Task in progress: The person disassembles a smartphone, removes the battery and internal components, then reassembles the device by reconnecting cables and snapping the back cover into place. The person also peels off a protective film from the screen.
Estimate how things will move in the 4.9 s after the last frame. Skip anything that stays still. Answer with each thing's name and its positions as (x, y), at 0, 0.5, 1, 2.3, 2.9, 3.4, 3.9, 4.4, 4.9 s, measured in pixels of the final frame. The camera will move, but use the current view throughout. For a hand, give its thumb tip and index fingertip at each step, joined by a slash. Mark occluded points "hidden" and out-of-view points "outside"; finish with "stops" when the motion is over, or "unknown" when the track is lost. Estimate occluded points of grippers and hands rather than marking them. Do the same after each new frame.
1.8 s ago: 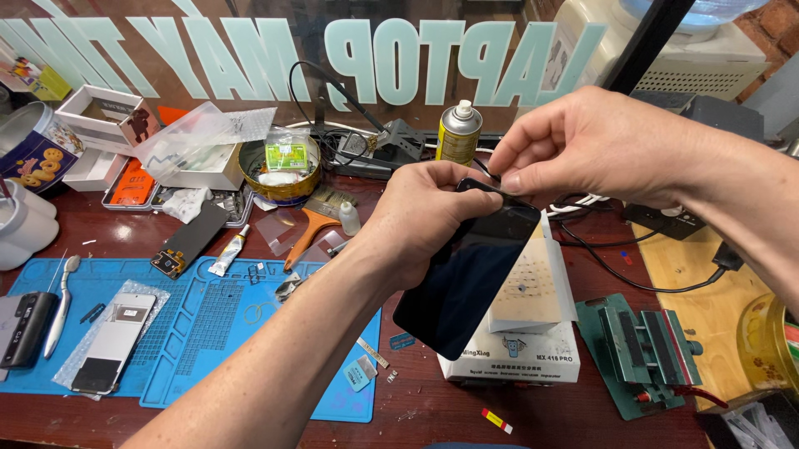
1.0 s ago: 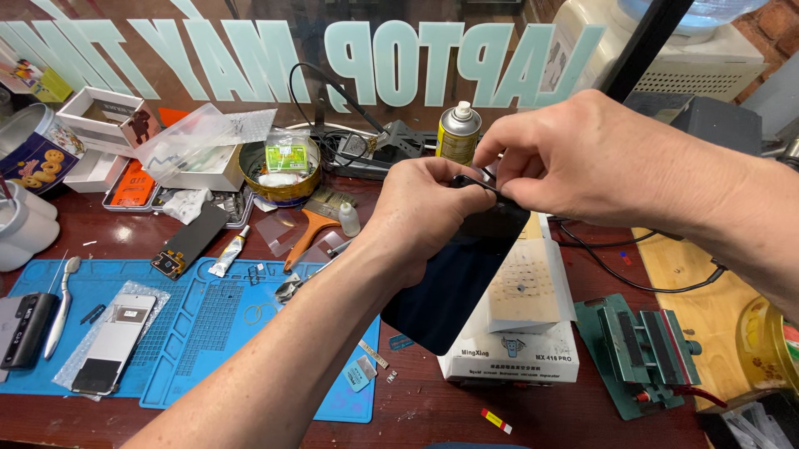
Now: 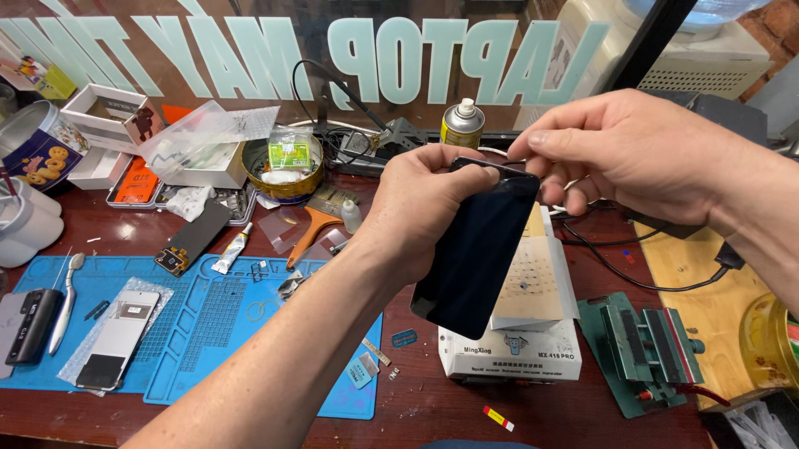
black smartphone: (476, 247) (477, 240) (336, 191) (322, 243) (369, 249) (411, 263) (439, 229) (451, 214) (445, 223)
clear protective screen film: (476, 247) (478, 246) (362, 252) hidden hidden hidden hidden hidden hidden
left hand: (493, 176)/(491, 168) (468, 159)/(463, 150) (283, 143)/(299, 144) (300, 177)/(301, 168) (356, 176)/(357, 161) (413, 180)/(415, 164) (427, 165)/(430, 135) (437, 165)/(440, 137) (441, 165)/(449, 133)
right hand: (535, 143)/(514, 161) (509, 191)/(509, 179) (418, 264)/(415, 251) (320, 161)/(320, 165) (387, 155)/(387, 162) (439, 166)/(441, 182) (498, 141)/(470, 151) (510, 150)/(483, 152) (508, 165)/(496, 155)

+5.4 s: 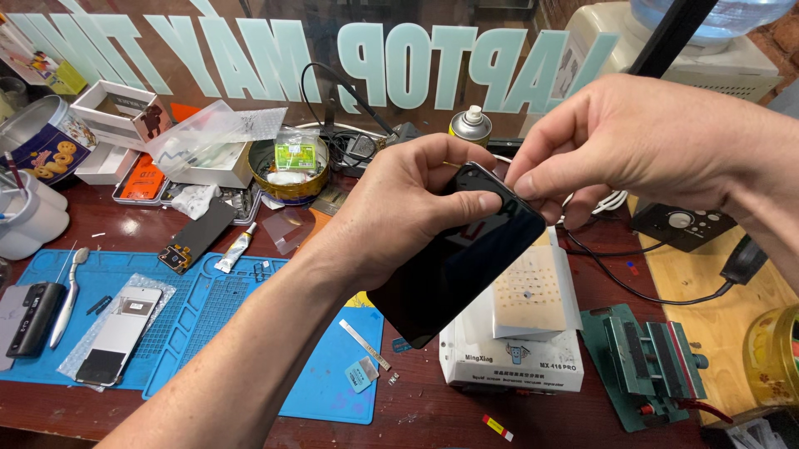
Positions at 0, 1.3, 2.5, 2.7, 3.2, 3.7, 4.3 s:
black smartphone: (457, 254) (456, 267) (461, 235) (461, 238) (460, 245) (486, 220) (478, 212)
left hand: (496, 203)/(499, 169) (491, 213)/(493, 184) (483, 179)/(477, 160) (481, 181)/(478, 163) (473, 180)/(469, 162) (465, 163)/(474, 142) (483, 169)/(486, 151)
right hand: (516, 186)/(521, 191) (503, 190)/(515, 204) (500, 160)/(494, 166) (511, 161)/(496, 170) (502, 146)/(492, 171) (511, 159)/(501, 155) (517, 154)/(509, 147)

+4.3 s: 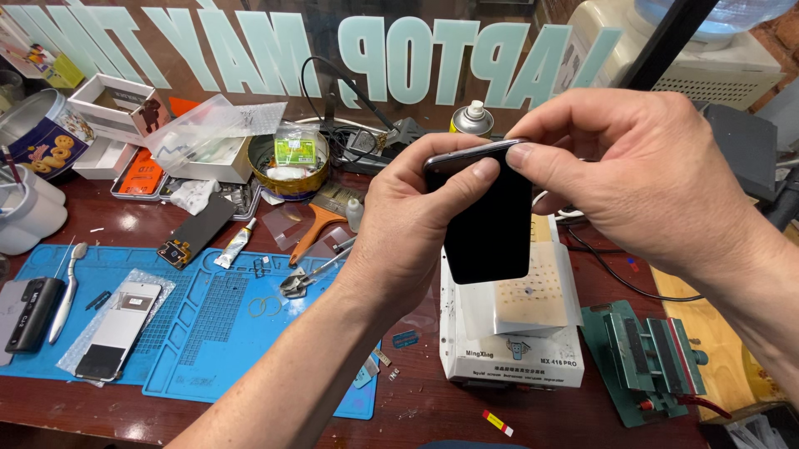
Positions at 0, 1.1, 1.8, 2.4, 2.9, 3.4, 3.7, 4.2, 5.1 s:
black smartphone: (482, 212) (523, 212) (512, 161) (503, 169) (504, 169) (490, 146) (496, 150) (489, 172) (503, 206)
left hand: (487, 169)/(490, 150) (514, 169)/(510, 177) (475, 127)/(481, 128) (474, 144)/(470, 143) (474, 145)/(468, 142) (450, 135)/(462, 140) (448, 144)/(463, 150) (452, 166)/(471, 171) (484, 149)/(498, 138)
right hand: (522, 154)/(514, 146) (560, 116)/(545, 119) (529, 167)/(519, 206) (512, 178)/(500, 204) (517, 184)/(510, 202) (556, 114)/(504, 133) (521, 180)/(552, 109) (554, 134)/(527, 140) (522, 112)/(514, 112)

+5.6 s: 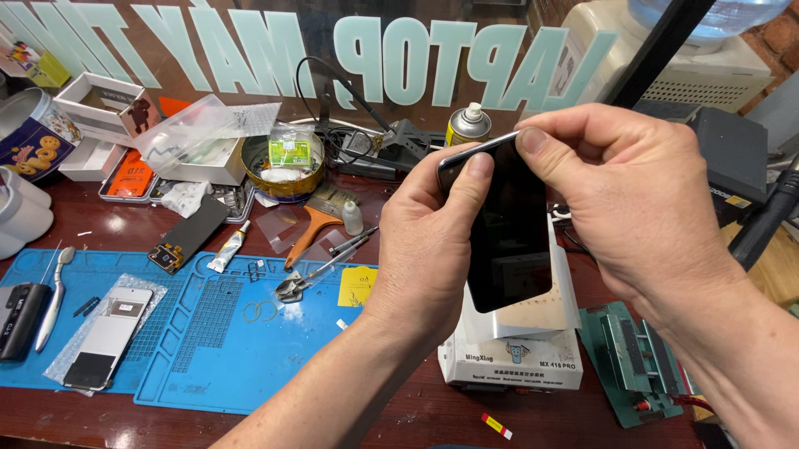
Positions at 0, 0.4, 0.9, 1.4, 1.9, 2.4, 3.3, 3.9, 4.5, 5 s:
black smartphone: (502, 222) (494, 206) (498, 184) (502, 191) (550, 201) (558, 209) (575, 212) (571, 218) (594, 173) (593, 197)
left hand: (480, 162)/(495, 149) (474, 153)/(490, 142) (495, 155)/(505, 138) (431, 118)/(462, 125) (477, 145)/(503, 146) (482, 154)/(506, 156) (490, 169)/(511, 159) (521, 181)/(534, 166) (547, 136)/(555, 123) (593, 160)/(599, 144)
right hand: (526, 136)/(512, 133) (540, 145)/(521, 127) (553, 140)/(533, 123) (520, 187)/(510, 182) (570, 176)/(575, 166) (572, 183)/(575, 174) (578, 184)/(590, 169) (563, 194)/(559, 171) (618, 180)/(610, 152) (636, 158)/(635, 133)

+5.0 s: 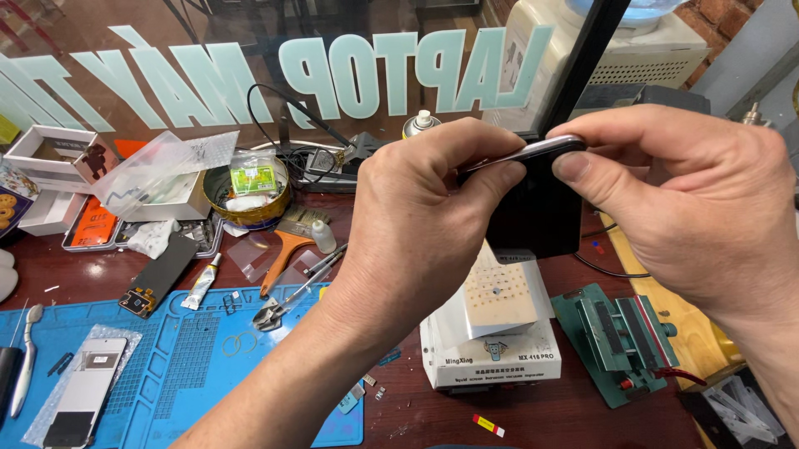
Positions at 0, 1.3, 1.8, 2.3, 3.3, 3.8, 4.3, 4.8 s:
black smartphone: (527, 200) (537, 242) (518, 251) (513, 207) (479, 261) (475, 266) (498, 243) (518, 187)
left hand: (517, 166)/(521, 149) (508, 194)/(505, 182) (501, 219)/(502, 195) (501, 184)/(490, 196) (476, 263)/(461, 233) (472, 254)/(462, 236) (505, 245)/(504, 218) (523, 246)/(522, 171)
right hand: (562, 157)/(559, 132) (578, 188)/(573, 168) (581, 177)/(562, 173) (512, 237)/(525, 233) (529, 260)/(542, 236) (512, 233)/(513, 224) (539, 210)/(526, 199) (535, 192)/(532, 165)

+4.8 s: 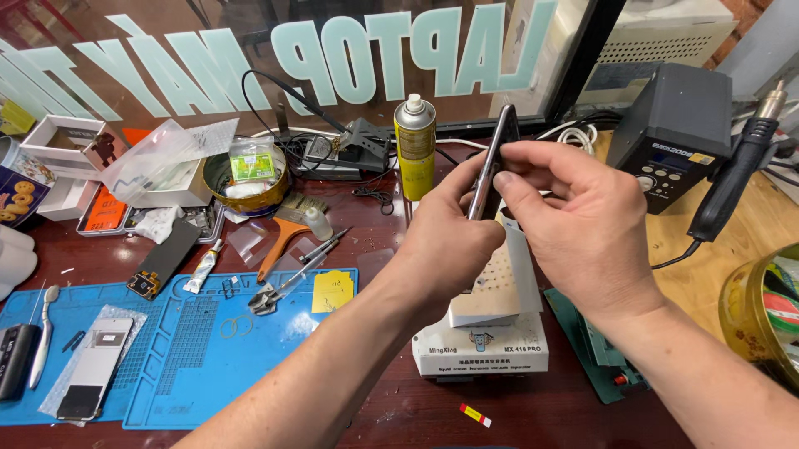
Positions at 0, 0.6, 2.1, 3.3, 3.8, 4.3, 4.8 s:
black smartphone: (489, 175) (480, 167) (409, 180) (367, 169) (370, 198) (332, 207) (286, 216)
left hand: (496, 237)/(500, 158) (487, 213)/(472, 144) (428, 211)/(413, 134) (396, 215)/(344, 134) (393, 200)/(384, 154) (292, 170)/(348, 177) (253, 193)/(289, 189)
right hand: (502, 180)/(501, 151) (489, 173)/(493, 171) (454, 151)/(452, 148) (399, 174)/(401, 193) (413, 145)/(410, 156) (417, 170)/(424, 157) (381, 217)/(396, 213)

